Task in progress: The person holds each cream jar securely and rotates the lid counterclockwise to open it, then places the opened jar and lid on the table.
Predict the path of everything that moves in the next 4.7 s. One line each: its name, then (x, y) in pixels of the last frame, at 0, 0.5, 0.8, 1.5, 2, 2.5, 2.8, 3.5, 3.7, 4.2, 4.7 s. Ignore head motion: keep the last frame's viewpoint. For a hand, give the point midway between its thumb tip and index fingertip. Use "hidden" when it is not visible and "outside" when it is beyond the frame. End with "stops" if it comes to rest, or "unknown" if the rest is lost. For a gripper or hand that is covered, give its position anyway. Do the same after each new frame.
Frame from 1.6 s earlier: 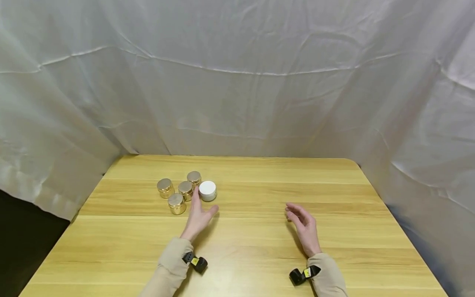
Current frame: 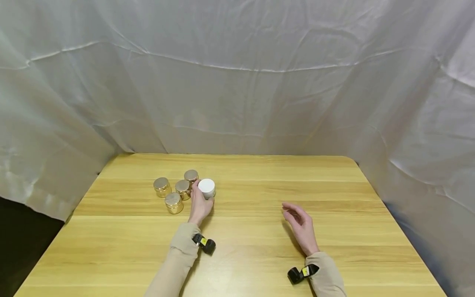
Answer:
white cream jar body: (208, 193) (210, 197) (213, 200) (217, 202) (224, 201) (228, 199) (230, 199) (242, 207) (242, 207) (243, 210) (243, 212)
white jar lid: (206, 186) (210, 190) (212, 194) (215, 195) (224, 192) (228, 191) (232, 191) (245, 198) (246, 198) (248, 202) (246, 204)
left hand: (207, 190) (211, 193) (216, 198) (220, 199) (225, 198) (229, 196) (230, 194) (240, 199) (241, 200) stops
right hand: (285, 208) (285, 208) (285, 208) (284, 208) (284, 208) (284, 208) (283, 208) (259, 199) (251, 199) (246, 202) (243, 205)

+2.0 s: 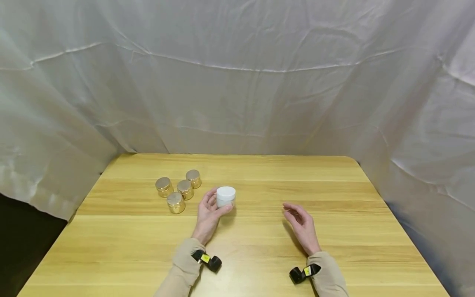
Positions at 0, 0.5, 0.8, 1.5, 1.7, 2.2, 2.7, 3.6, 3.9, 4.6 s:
white cream jar body: (226, 200) (229, 199) (232, 199) (244, 206) stops
white jar lid: (226, 192) (230, 190) (234, 191) (247, 197) (247, 198) (249, 201) stops
left hand: (227, 198) (231, 196) (231, 194) (241, 199) (242, 200) stops
right hand: (286, 208) (286, 208) (284, 208) (261, 199) (253, 199) (247, 202) (244, 205) (245, 204) (246, 204) (249, 199)

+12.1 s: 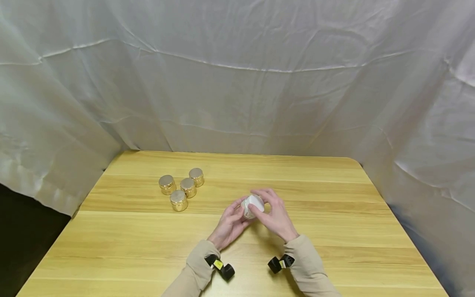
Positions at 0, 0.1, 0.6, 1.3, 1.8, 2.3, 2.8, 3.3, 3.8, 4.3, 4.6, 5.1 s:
white jar lid: (255, 203) (255, 203) (255, 203) (256, 203) (256, 203) (255, 203) (255, 203) (255, 203) (255, 203) (258, 200) (271, 201) (280, 202)
right hand: (251, 200) (251, 200) (251, 199) (251, 200) (250, 199) (250, 198) (250, 200) (250, 199) (250, 199) (257, 197) (269, 199) (283, 200)

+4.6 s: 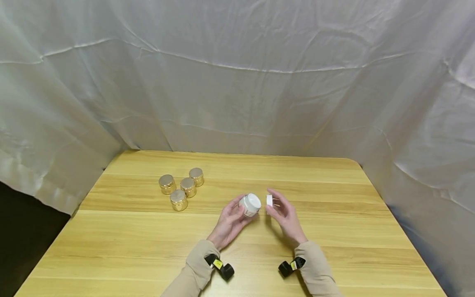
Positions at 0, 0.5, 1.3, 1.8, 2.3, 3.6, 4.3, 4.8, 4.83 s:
white cream jar body: (249, 206) (250, 207) (250, 207) (250, 207) (248, 207) (258, 212) (273, 201) (278, 196) (278, 196)
white jar lid: (271, 201) (280, 203) (291, 200) (294, 199) stops
left hand: (248, 201) (251, 206) (252, 208) (251, 207) (250, 206) (263, 211) (278, 200) (282, 195) (282, 195)
right hand: (269, 199) (283, 201) (292, 199) (296, 198) (297, 197) (306, 202) (303, 203) stops

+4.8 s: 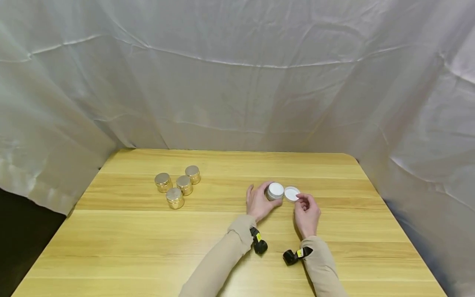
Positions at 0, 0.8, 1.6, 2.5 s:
left hand: (279, 191) (278, 192) (278, 191) (250, 199)

